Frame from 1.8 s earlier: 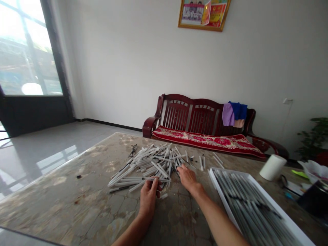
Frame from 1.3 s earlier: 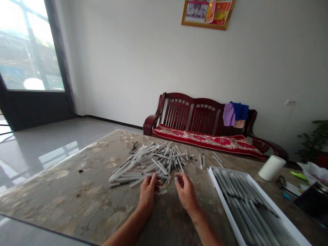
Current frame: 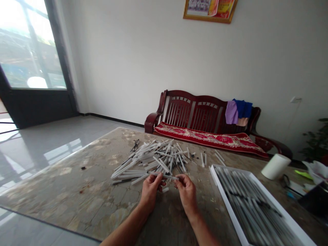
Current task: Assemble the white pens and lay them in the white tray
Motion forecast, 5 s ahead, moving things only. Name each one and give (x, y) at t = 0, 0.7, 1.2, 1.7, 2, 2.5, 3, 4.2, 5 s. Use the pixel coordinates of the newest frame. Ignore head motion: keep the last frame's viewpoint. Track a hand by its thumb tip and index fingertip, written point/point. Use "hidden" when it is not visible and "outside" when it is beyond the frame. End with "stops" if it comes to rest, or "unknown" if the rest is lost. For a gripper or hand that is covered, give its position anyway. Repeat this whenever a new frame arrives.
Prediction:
white pen: (160, 176) (169, 177) (238, 166) hidden hidden hidden hidden hidden hidden
white pen: hidden hidden hidden hidden hidden (170, 169) (156, 174) (155, 174) (159, 174)
thin dark pen refill: hidden hidden hidden hidden hidden hidden (180, 168) (174, 178) hidden
left hand: (163, 173)/(163, 178) (168, 178)/(167, 176) (170, 179)/(170, 179) (172, 181)/(171, 183) (175, 189)/(175, 195) (166, 184)/(169, 173) (161, 175)/(165, 173) (157, 171)/(160, 174) (163, 172)/(163, 173)
right hand: (175, 178)/(176, 179) (174, 178)/(173, 177) (234, 164)/(235, 169) (232, 171)/(231, 174) (180, 173)/(179, 171) (175, 179)/(176, 183) (180, 172)/(181, 171) (182, 181)/(178, 181) (197, 157)/(192, 153)

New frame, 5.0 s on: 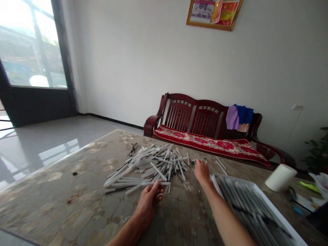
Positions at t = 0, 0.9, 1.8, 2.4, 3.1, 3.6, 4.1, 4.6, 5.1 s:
white pen: (156, 184) (157, 184) (158, 184) (163, 186) (163, 188) (164, 189) (166, 192) stops
left hand: (161, 181)/(161, 183) (160, 181)/(162, 182) (162, 182)/(163, 184) (166, 185)/(166, 186) (166, 187)/(166, 189) (168, 188)/(167, 190) (169, 188)/(168, 192) stops
right hand: (197, 165)/(193, 160) (198, 166)/(195, 166) (175, 191)/(176, 190) (178, 188)/(180, 187) (176, 190)/(175, 190) (176, 191)/(174, 197) (177, 191)/(175, 202) (177, 192)/(175, 202) (176, 194)/(174, 205)

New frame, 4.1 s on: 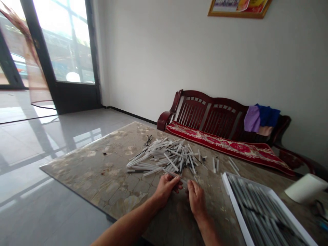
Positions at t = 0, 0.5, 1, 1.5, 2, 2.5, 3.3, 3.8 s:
white pen: (178, 179) (178, 179) (179, 180) (181, 185) (169, 170) (168, 170) (172, 171) (175, 175)
translucent pen cap: hidden hidden hidden hidden hidden (195, 159) (186, 176) (185, 179)
left hand: (181, 176)/(180, 180) (181, 176)/(180, 180) (181, 176)/(179, 180) (177, 181)/(181, 177) (173, 170)/(175, 170) (172, 168)/(171, 170) (175, 170)/(173, 171) (177, 174)/(175, 174)
right hand: (188, 180)/(186, 189) (188, 181)/(186, 190) (187, 182)/(185, 192) (184, 190)/(184, 202) (202, 161)/(198, 158) (196, 161)/(193, 159) (187, 176)/(187, 175) (186, 177)/(188, 177)

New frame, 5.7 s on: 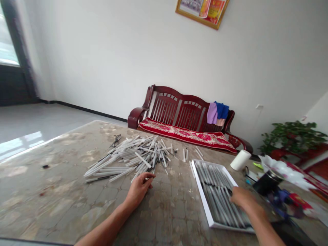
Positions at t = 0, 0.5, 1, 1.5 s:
white pen: hidden (164, 159) (153, 170) (144, 171)
left hand: (154, 177)/(155, 177) (146, 171)/(149, 176) (149, 171)/(151, 171) (144, 167)/(146, 170)
right hand: (234, 196)/(232, 197) (164, 164)/(166, 160) (159, 171)/(158, 173) (168, 171)/(167, 170)

